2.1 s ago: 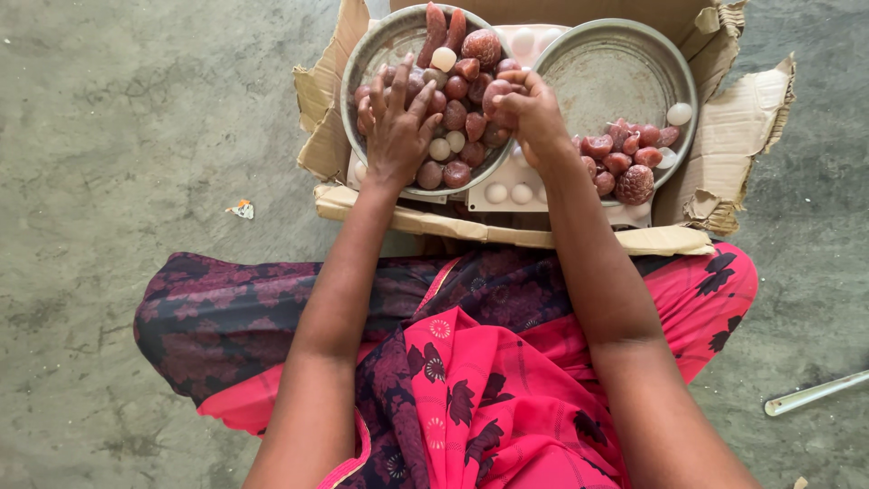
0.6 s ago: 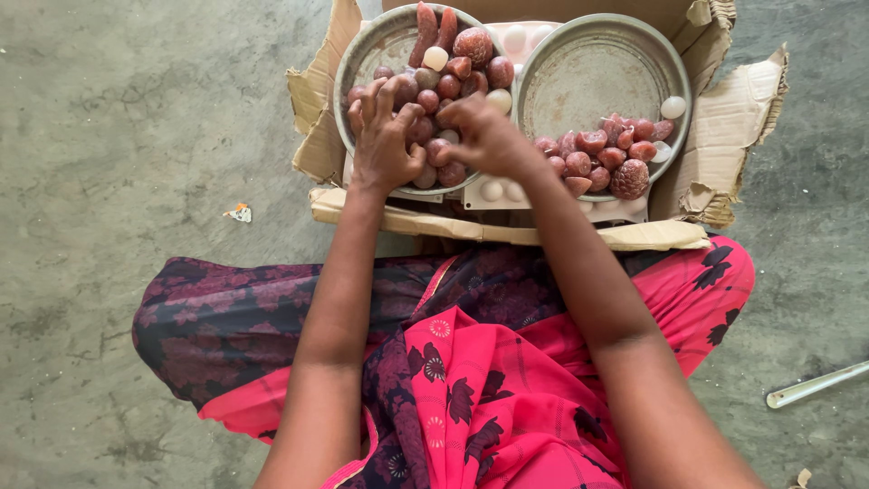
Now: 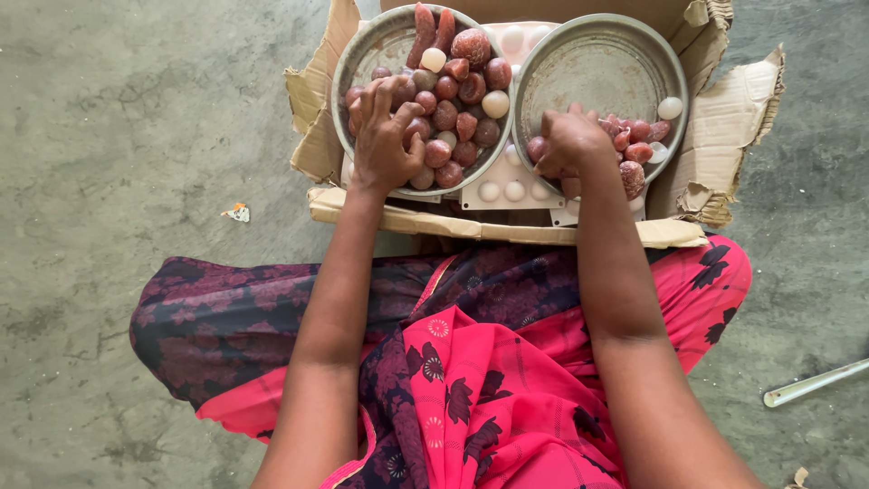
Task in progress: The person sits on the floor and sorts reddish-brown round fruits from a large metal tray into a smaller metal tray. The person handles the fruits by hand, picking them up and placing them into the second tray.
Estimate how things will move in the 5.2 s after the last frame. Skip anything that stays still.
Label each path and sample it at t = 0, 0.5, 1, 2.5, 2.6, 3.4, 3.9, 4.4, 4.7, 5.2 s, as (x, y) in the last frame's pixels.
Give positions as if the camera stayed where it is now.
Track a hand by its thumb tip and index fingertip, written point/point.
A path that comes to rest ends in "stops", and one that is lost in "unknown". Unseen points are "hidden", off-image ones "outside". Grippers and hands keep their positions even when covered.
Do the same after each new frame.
long curved red piece: hidden hidden hidden (335, 67) (340, 57) (398, 27) (405, 30) (412, 31) stops
small round red piece: hidden hidden hidden hidden hidden (552, 146) (540, 126) (524, 99) (522, 84) (377, 41)
round red piece: (538, 148) (537, 126) (474, 97) (472, 103) stops
left hand: (418, 136)/(422, 110) (417, 135)/(422, 111) (418, 134)/(423, 107) (351, 83)/(340, 75) (342, 70)/(332, 63) (395, 26)/(384, 2) (395, 34)/(385, 22) (497, 69)/(504, 54) (512, 94)/(521, 75) (374, 50)/(381, 33)
right hand: (540, 174)/(547, 134) (538, 136)/(538, 112) (487, 113)/(485, 94) (536, 90)/(548, 80) (556, 111)/(573, 98) (539, 120)/(559, 112) (542, 162)/(557, 141) (523, 100)/(536, 86) (531, 78)/(533, 79) (535, 70)/(539, 75)

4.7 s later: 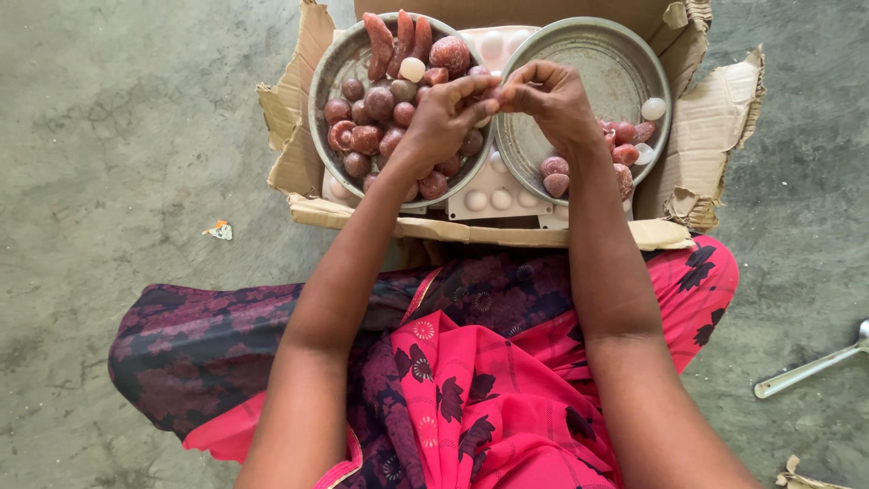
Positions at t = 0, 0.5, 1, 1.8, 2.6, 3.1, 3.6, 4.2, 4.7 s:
large textured red piece: (622, 181) (622, 181) (622, 181) (622, 181) (615, 146) (609, 151) (601, 159) stops
small round red piece: (500, 95) (354, 53) (362, 55) stops
small red chunk: hidden hidden hidden hidden (523, 119) (523, 119) (500, 121) (342, 77) (360, 71)
left hand: (491, 105)/(499, 86) (352, 62)/(358, 44) (372, 58)/(373, 44) (496, 146)/(508, 132) (495, 144)/(506, 131) (496, 145)/(509, 126) (509, 139)/(496, 102) (353, 82)/(343, 59) (363, 71)/(354, 65)
right hand: (509, 89)/(511, 89) (514, 79)/(518, 84) (518, 79)/(523, 80) (609, 178)/(631, 132) (633, 116)/(651, 93) (570, 147)/(587, 116) (503, 142)/(494, 83) (620, 107)/(649, 93) (615, 116)/(625, 100)

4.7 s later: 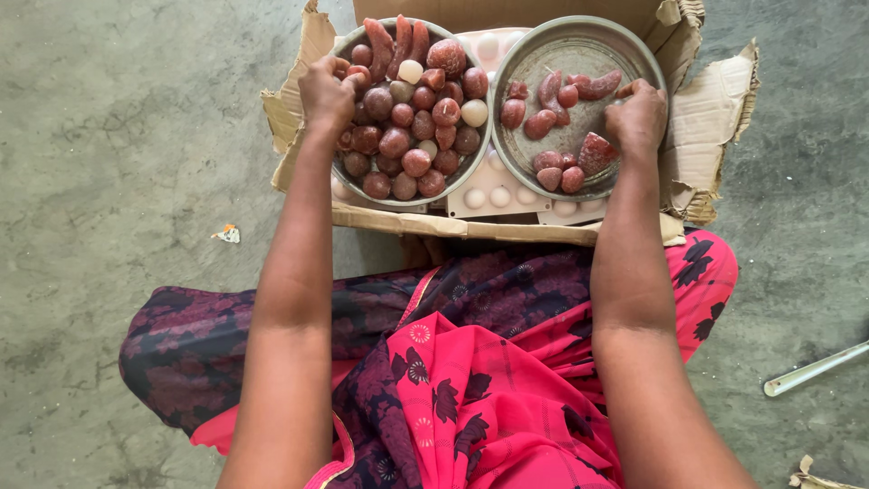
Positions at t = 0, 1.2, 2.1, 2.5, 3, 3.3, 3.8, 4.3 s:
white ball: hidden hidden (613, 62) (510, 110) (448, 99) (329, 80) (325, 84) (325, 88)
white ball: hidden (336, 38) (346, 68) stops
left hand: (361, 74)/(352, 70) (340, 47)/(331, 26) (333, 71)/(347, 52) (509, 121)/(503, 72) (452, 115)/(443, 91) (333, 94)/(317, 74) (332, 93)/(318, 79) (328, 105)/(318, 86)
right hand: (612, 114)/(622, 98) (604, 113)/(616, 98) (615, 73)/(623, 54) (527, 112)/(522, 82) (530, 109)/(522, 85) (588, 63)/(590, 56) (570, 89)/(585, 77) (558, 112)/(572, 104)

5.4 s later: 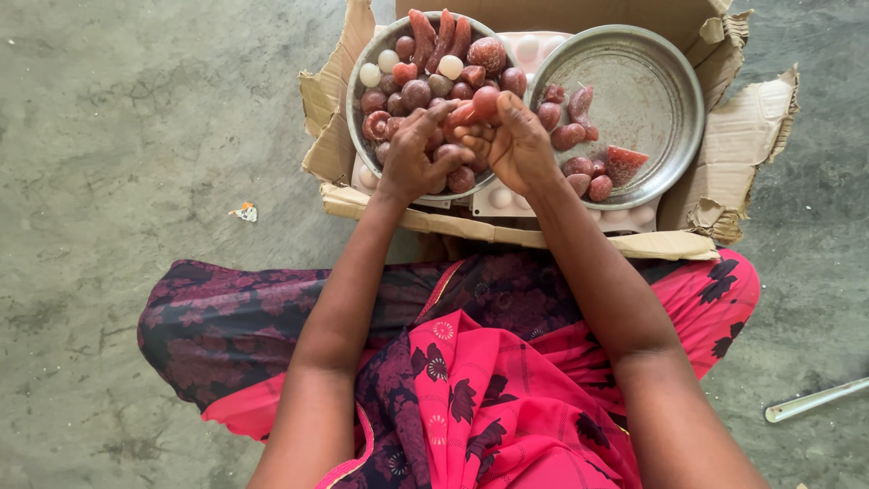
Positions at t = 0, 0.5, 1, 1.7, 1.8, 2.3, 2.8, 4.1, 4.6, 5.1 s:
long curved red piece: (460, 114) (329, 87) (361, 101) stops
round red piece: (486, 101) (491, 91) (485, 96) (453, 120) (435, 104) (376, 99) (381, 99) hidden hidden hidden
oval red piece: (568, 136) (568, 136) (568, 136) (568, 136) (568, 136) (568, 136) (568, 136) (391, 78) (366, 82) (369, 57)
long curved red piece: (581, 107) (581, 107) (581, 107) (581, 107) (581, 107) (581, 107) (577, 98) (472, 89) (465, 135) (475, 147)
left hand: (463, 149)/(452, 103) (349, 103)/(317, 88) (358, 106)/(342, 101) (454, 133)/(442, 101) (428, 107)/(408, 85) (387, 108)/(365, 79) (393, 106)/(375, 81) (398, 100)/(378, 84) (373, 98)/(356, 85) (376, 69)/(353, 49)
right hand: (509, 96)/(482, 103) (509, 90)/(497, 95) (504, 94)/(495, 99) (462, 127)/(463, 113) (463, 128)/(460, 113) (473, 121)/(470, 116) (557, 153)/(566, 107) (470, 133)/(475, 112) (470, 168)/(480, 154) (620, 80)/(626, 81)

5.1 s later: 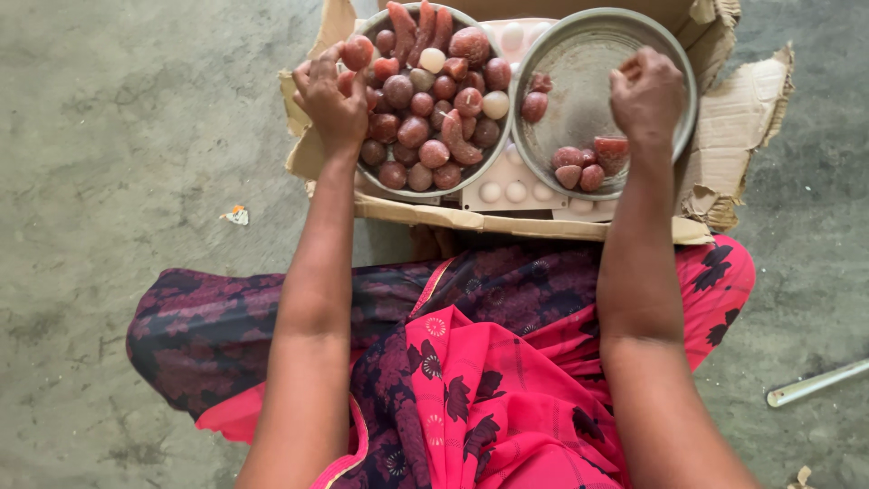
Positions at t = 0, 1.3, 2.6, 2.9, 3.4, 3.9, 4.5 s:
large textured red piece: (611, 152) (453, 129) (396, 34) stops
bunch of small red pieces: (577, 168) (577, 168) hidden (580, 173) (567, 167) (486, 60) hidden
left hand: (365, 66)/(340, 45) (463, 157)/(452, 107) (416, 115)/(401, 61) (427, 124)/(417, 77) (420, 116)/(415, 77) (415, 118)/(403, 59) (396, 104)/(394, 64)
right hand: (613, 73)/(619, 74) (450, 129)/(447, 103) (532, 72)/(542, 45) (572, 172)/(592, 165) (564, 180)/(561, 165) (482, 96)/(488, 57) (662, 15)/(661, 23)

